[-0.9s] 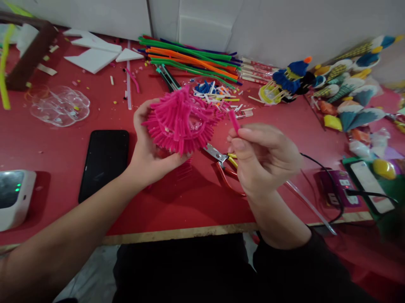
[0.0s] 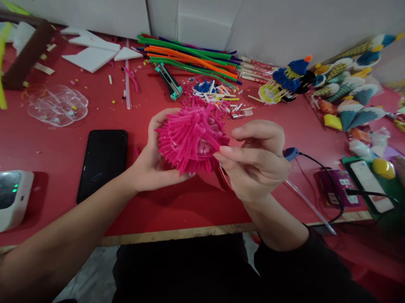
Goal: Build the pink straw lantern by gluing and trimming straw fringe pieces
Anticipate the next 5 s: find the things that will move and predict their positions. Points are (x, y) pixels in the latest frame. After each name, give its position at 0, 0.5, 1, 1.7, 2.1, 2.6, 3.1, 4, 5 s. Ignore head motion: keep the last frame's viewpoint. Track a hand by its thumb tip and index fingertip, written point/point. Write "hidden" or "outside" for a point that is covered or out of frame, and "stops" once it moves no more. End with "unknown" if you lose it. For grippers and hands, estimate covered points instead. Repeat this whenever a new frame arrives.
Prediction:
pink fringed lantern: (192, 139) (191, 139) (191, 139) (194, 146) (195, 146) (195, 147) (195, 148) (192, 143) (193, 147)
left hand: (193, 184)/(182, 111) (190, 187)/(180, 112) (188, 193)/(173, 114) (187, 199)/(178, 122) (190, 195)/(180, 121) (192, 195)/(180, 123) (192, 196)/(180, 122) (190, 199)/(176, 120) (190, 198)/(179, 127)
right hand: (218, 152)/(217, 157) (224, 153)/(215, 157) (223, 164)/(225, 153) (217, 162)/(223, 162) (218, 164)/(228, 159) (220, 163)/(230, 159) (221, 162)/(232, 160) (217, 162)/(218, 161) (215, 165)/(212, 152)

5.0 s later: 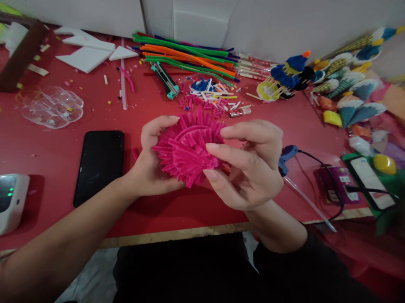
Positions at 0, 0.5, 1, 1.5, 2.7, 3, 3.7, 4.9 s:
pink fringed lantern: (190, 147) (192, 150) (192, 146) (178, 122) (185, 132) (186, 134) (176, 121) (153, 105)
left hand: (188, 199)/(173, 128) (193, 189)/(181, 128) (190, 193)/(177, 119) (185, 174)/(155, 102) (188, 179)/(171, 111) (187, 181)/(174, 112) (183, 169)/(155, 103) (170, 148)/(130, 95)
right hand: (211, 166)/(207, 152) (212, 177)/(203, 159) (212, 183)/(226, 125) (229, 143)/(232, 151) (206, 150)/(203, 148) (210, 151)/(203, 153) (221, 137)/(226, 141) unknown

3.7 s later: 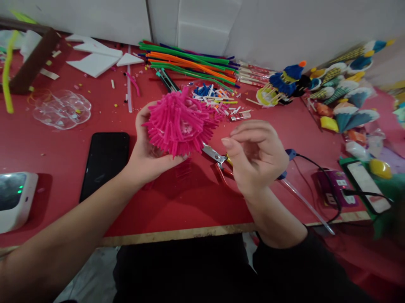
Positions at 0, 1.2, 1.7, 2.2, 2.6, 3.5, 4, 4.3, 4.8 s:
pink fringed lantern: (181, 124) (160, 108) (169, 116) (180, 128) (182, 131) (180, 127) (177, 126) (180, 127) (182, 128)
blue hot glue gun: (288, 159) hidden (380, 92) (253, 169) (237, 170) (238, 176) (239, 176) (238, 176) (244, 173)
left hand: (186, 170)/(162, 107) (174, 149)/(138, 99) (180, 157)/(143, 102) (187, 174)/(159, 105) (187, 178)/(160, 105) (185, 187)/(157, 104) (181, 187)/(151, 104) (187, 185)/(157, 105) (188, 182)/(159, 106)

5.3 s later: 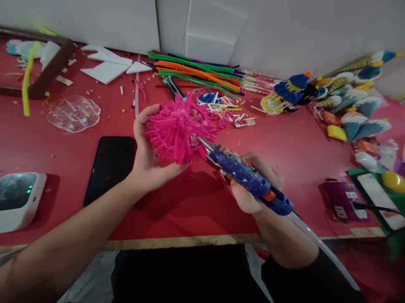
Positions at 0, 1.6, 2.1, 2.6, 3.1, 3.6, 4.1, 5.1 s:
pink fringed lantern: (180, 130) (144, 105) (141, 102) (138, 99) (177, 128) (183, 135) (184, 135) (194, 144)
blue hot glue gun: (246, 177) (277, 168) (285, 176) stops
short pink fringe piece: (151, 188) (151, 188) (143, 164) (170, 162) (225, 160) (233, 159) (222, 169) (216, 163)
left hand: (186, 190)/(156, 111) (170, 148)/(115, 106) unknown
right hand: (233, 178)/(238, 180) (295, 170)/(276, 162) (155, 174)/(143, 171) (183, 159)/(171, 159) (225, 157)/(224, 153) (233, 151)/(232, 151) (221, 163)/(217, 161) (221, 160)/(216, 161)

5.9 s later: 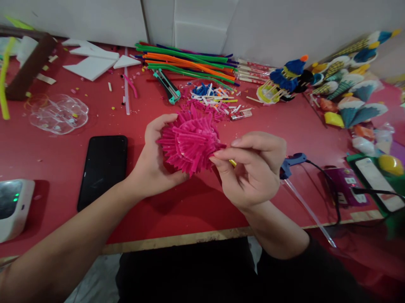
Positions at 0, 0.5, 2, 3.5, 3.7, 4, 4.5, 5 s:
pink fringed lantern: (190, 141) (184, 132) (186, 136) stops
left hand: (196, 188)/(179, 120) (189, 194)/(166, 113) (189, 198)/(170, 115) (185, 197)/(166, 115) stops
right hand: (214, 155)/(215, 156) (199, 173)/(209, 154) (200, 164)/(204, 162) (199, 165)/(205, 163) (200, 163)/(208, 167) (210, 162)/(220, 171) unknown

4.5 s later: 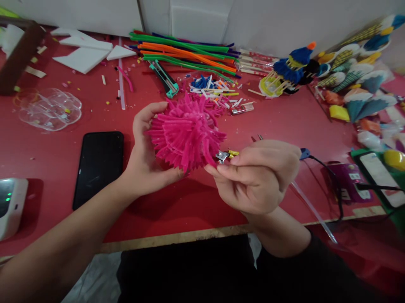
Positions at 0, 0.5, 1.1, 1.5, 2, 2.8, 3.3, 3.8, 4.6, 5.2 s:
pink fringed lantern: (186, 132) (185, 132) (186, 134) (199, 160) (200, 160) (201, 161) (201, 160) (193, 146) (183, 128) (182, 128)
left hand: (186, 197)/(165, 111) (184, 198)/(163, 109) (183, 199)/(165, 110) (194, 197)/(199, 124) (194, 203)/(203, 125) (194, 199)/(200, 128) (194, 200)/(200, 127) (187, 206)/(174, 116) (187, 185)/(165, 104) (186, 174)/(166, 97)

